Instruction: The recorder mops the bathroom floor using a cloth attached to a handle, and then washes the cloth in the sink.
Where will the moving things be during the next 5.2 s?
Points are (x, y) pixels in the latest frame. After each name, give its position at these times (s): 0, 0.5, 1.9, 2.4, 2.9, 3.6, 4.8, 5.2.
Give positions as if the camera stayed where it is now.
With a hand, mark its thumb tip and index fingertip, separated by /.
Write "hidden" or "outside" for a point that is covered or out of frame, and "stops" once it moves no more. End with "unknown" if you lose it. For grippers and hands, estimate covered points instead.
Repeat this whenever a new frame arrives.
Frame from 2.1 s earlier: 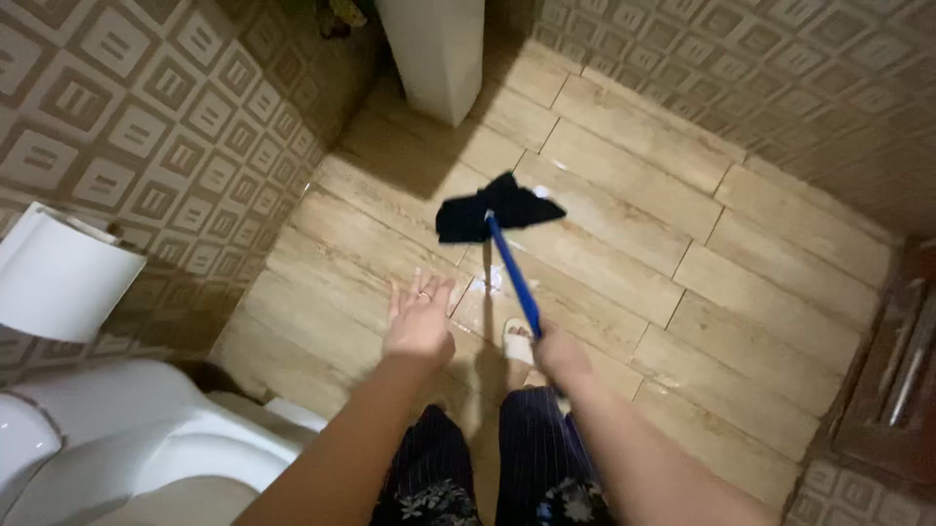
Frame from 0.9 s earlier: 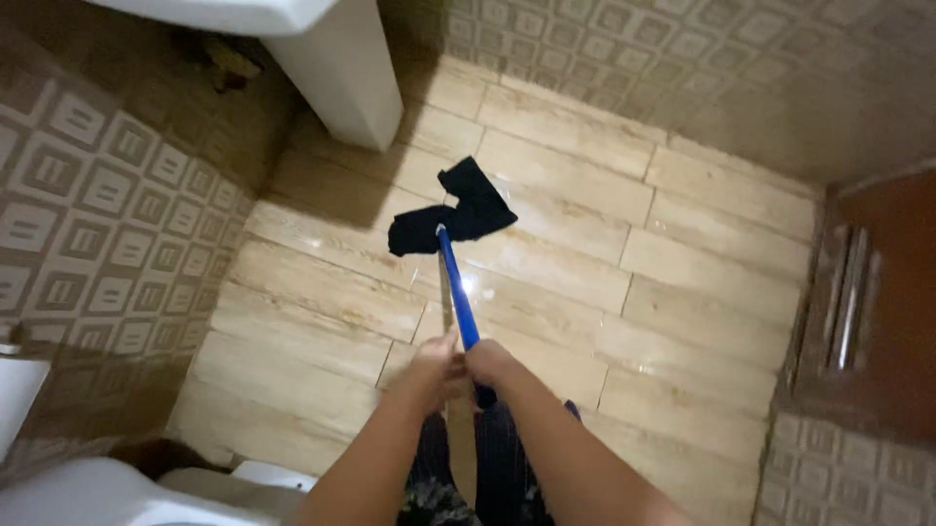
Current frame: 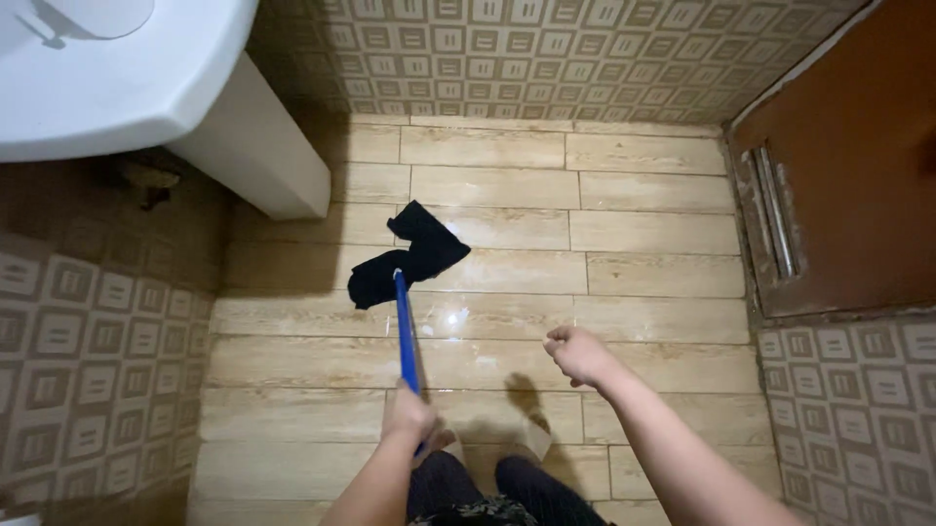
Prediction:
blue-handled mop with black cloth: (402, 298) (420, 258) (423, 174) (465, 220) (469, 197) (469, 112) (511, 203) (505, 215)
left hand: (427, 405)/(403, 383) (415, 360)/(395, 339) (409, 255)/(401, 244) (456, 306)/(438, 285) (450, 282)/(438, 262) (440, 186)/(433, 174) (471, 295)/(473, 263) (485, 305)/(474, 275)
right hand: (547, 344)/(549, 338) (593, 309)/(590, 311) (599, 236)/(605, 231) (626, 270)/(631, 265) (640, 268)/(643, 262) (621, 190)/(627, 194) (655, 273)/(657, 269) (665, 295)/(667, 290)

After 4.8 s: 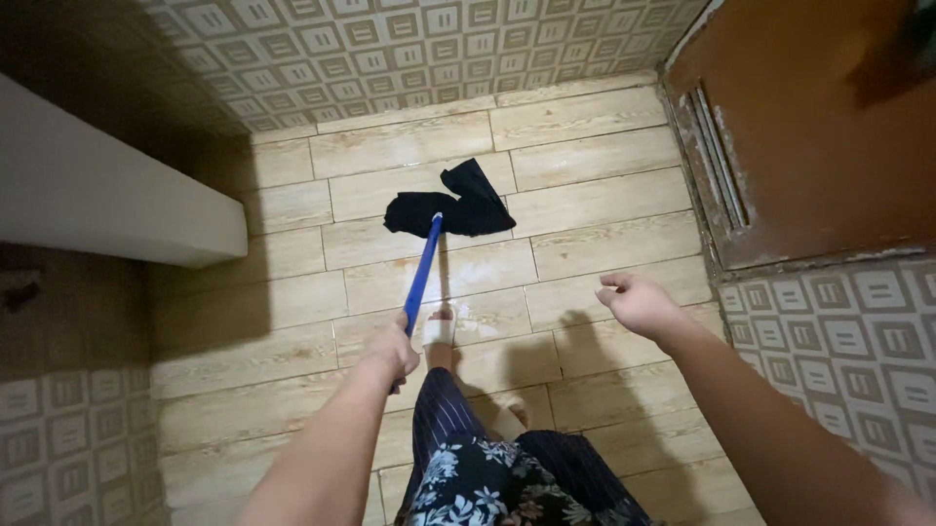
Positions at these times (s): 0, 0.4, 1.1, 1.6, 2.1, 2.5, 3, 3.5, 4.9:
blue-handled mop with black cloth: (431, 241) (440, 243) (435, 142) (434, 132) (427, 188) (444, 238) (448, 229) (435, 215) (578, 102)
left hand: (403, 356)/(404, 314) (436, 345)/(420, 314) (403, 245)/(407, 213) (404, 229)/(405, 197) (405, 289)/(403, 253) (418, 346)/(416, 308) (447, 288)/(442, 297) (390, 242)/(393, 239) (444, 60)/(477, 27)
right hand: (599, 292)/(604, 282) (615, 313)/(619, 302) (556, 237)/(566, 238) (523, 232)/(533, 231) (516, 303)/(527, 297) (470, 337)/(480, 336) (427, 278)/(416, 308) (396, 315)/(411, 335) (542, 157)/(556, 158)

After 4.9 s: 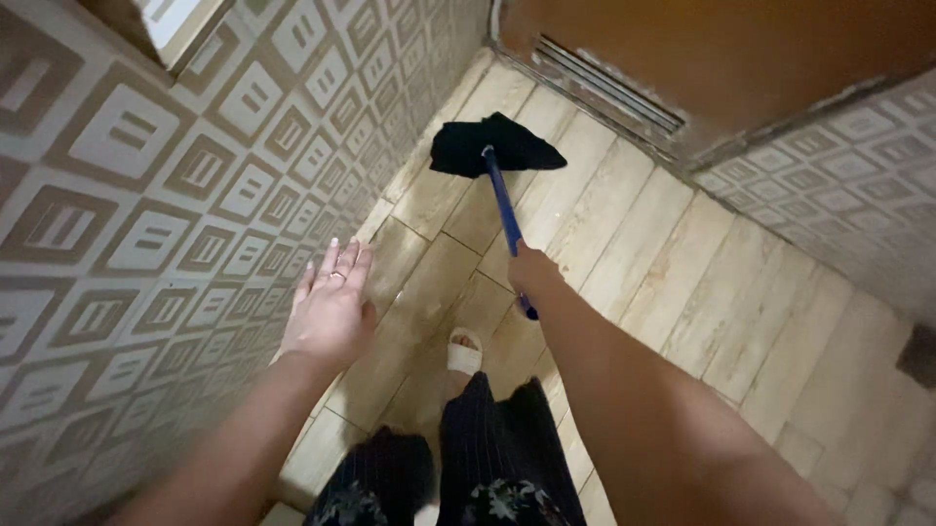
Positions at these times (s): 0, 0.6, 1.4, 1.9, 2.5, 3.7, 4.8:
blue-handled mop with black cloth: (496, 178) (510, 223) (540, 219) (549, 188) (547, 192) (473, 164) (506, 126)
left hand: (365, 310)/(363, 246) (377, 235)/(389, 186) (368, 221)/(381, 172) (346, 245)/(339, 185) (333, 266)/(314, 207) (351, 264)/(326, 216) (387, 292)/(346, 260)
right hand: (515, 260)/(522, 241) (503, 303)/(516, 291) (508, 310)/(526, 295) (546, 281)/(555, 263) (565, 296)/(570, 267) (548, 271)/(542, 227) (603, 197)/(573, 165)

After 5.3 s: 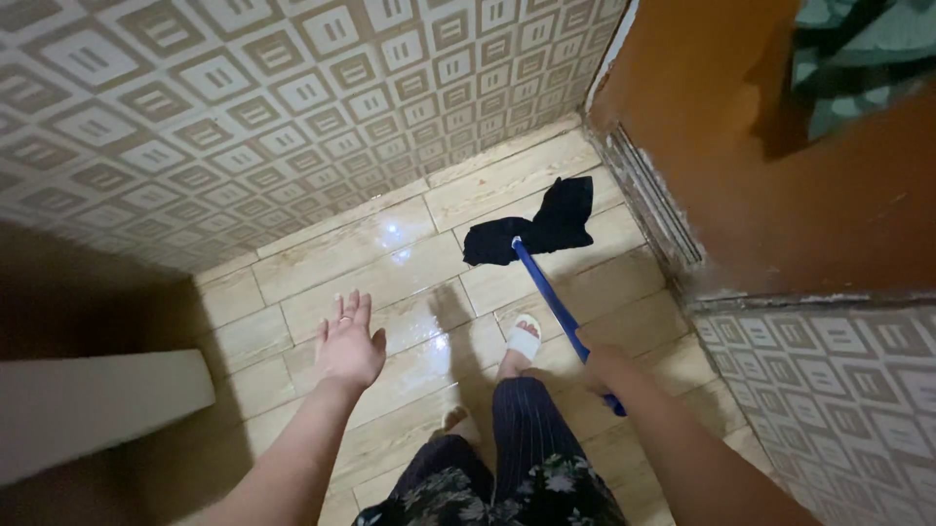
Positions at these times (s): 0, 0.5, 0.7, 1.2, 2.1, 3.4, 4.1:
blue-handled mop with black cloth: (532, 267) (527, 260) (527, 234) (520, 209) (506, 329) (482, 343) (484, 399)
left hand: (382, 334)/(363, 294) (397, 340)/(376, 302) (406, 336)/(382, 301) (417, 338)/(386, 305) (408, 436)/(374, 400) (429, 436)/(396, 405) outside/(377, 485)
right hand: (596, 377)/(578, 330) (601, 376)/(581, 325) (596, 332)/(577, 299) (586, 306)/(569, 267) (594, 411)/(567, 370) (542, 397)/(536, 352) (589, 485)/(556, 427)

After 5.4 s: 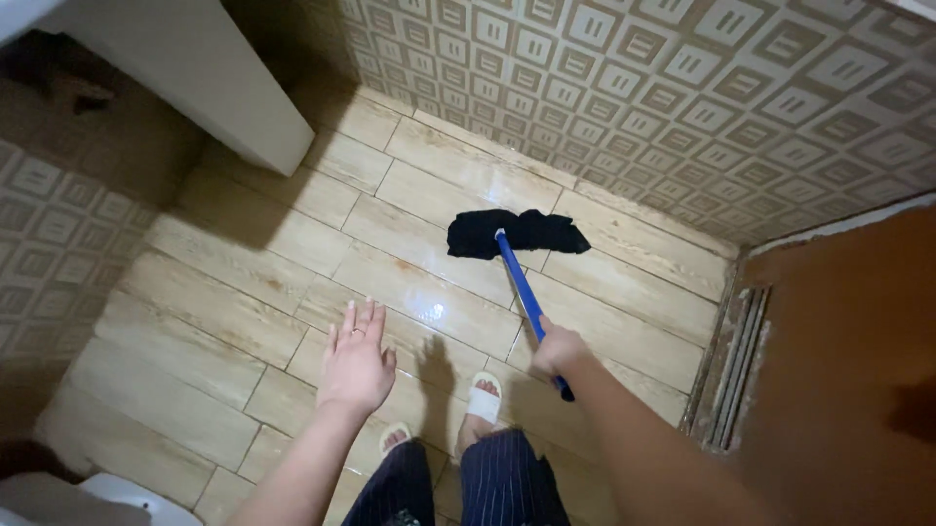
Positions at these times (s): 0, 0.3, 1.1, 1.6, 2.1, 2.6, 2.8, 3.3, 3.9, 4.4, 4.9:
blue-handled mop with black cloth: (510, 259) (500, 282) (448, 308) (412, 238) (420, 236) (415, 292) (408, 300) (407, 273) (360, 189) (370, 197) (409, 249)
left hand: (390, 352)/(377, 304) (367, 374)/(351, 324) (337, 411)/(312, 364) (322, 376)/(290, 332) (314, 379)/(281, 334) (291, 399)/(259, 355) (287, 403)/(255, 360) (287, 402)/(248, 359) (280, 387)/(237, 355) (281, 376)/(240, 348) (245, 390)/(209, 346)
right hand: (543, 367)/(549, 316) (551, 395)/(548, 347) (543, 434)/(518, 378) (510, 323)/(484, 278) (515, 304)/(486, 267) (517, 371)/(486, 326) (512, 384)/(479, 338) (497, 359)/(475, 317) (441, 234)/(424, 209) (465, 250)/(439, 210) (491, 306)/(489, 281)

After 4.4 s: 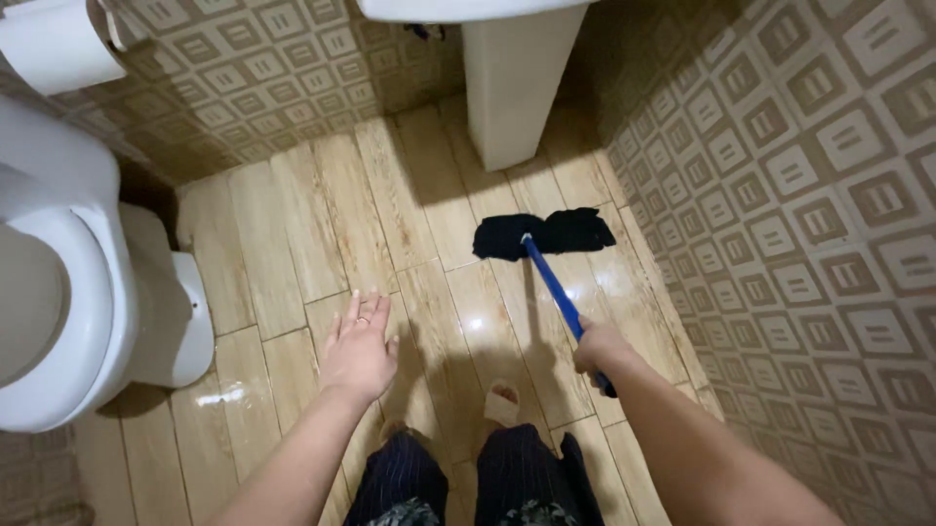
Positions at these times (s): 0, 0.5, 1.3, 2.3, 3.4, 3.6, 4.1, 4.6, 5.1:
blue-handled mop with black cloth: (540, 262) (536, 322) (552, 268) (579, 213) (486, 248) (500, 240) (515, 245) (522, 236) (541, 169)
left hand: (392, 341)/(382, 296) (364, 330)/(368, 279) (383, 306)/(386, 257) (403, 310)/(393, 269) (393, 364)/(378, 323) (410, 363)/(394, 321) (445, 333)/(428, 289) (467, 253)/(457, 207) (533, 196)/(536, 120)
right hand: (577, 360)/(578, 312) (564, 422)/(574, 399) (555, 353)/(568, 346) (605, 301)/(608, 267) (531, 331)/(523, 305) (557, 310)/(546, 276) (593, 310)/(571, 273) (551, 262)/(556, 260) (561, 171)/(564, 173)

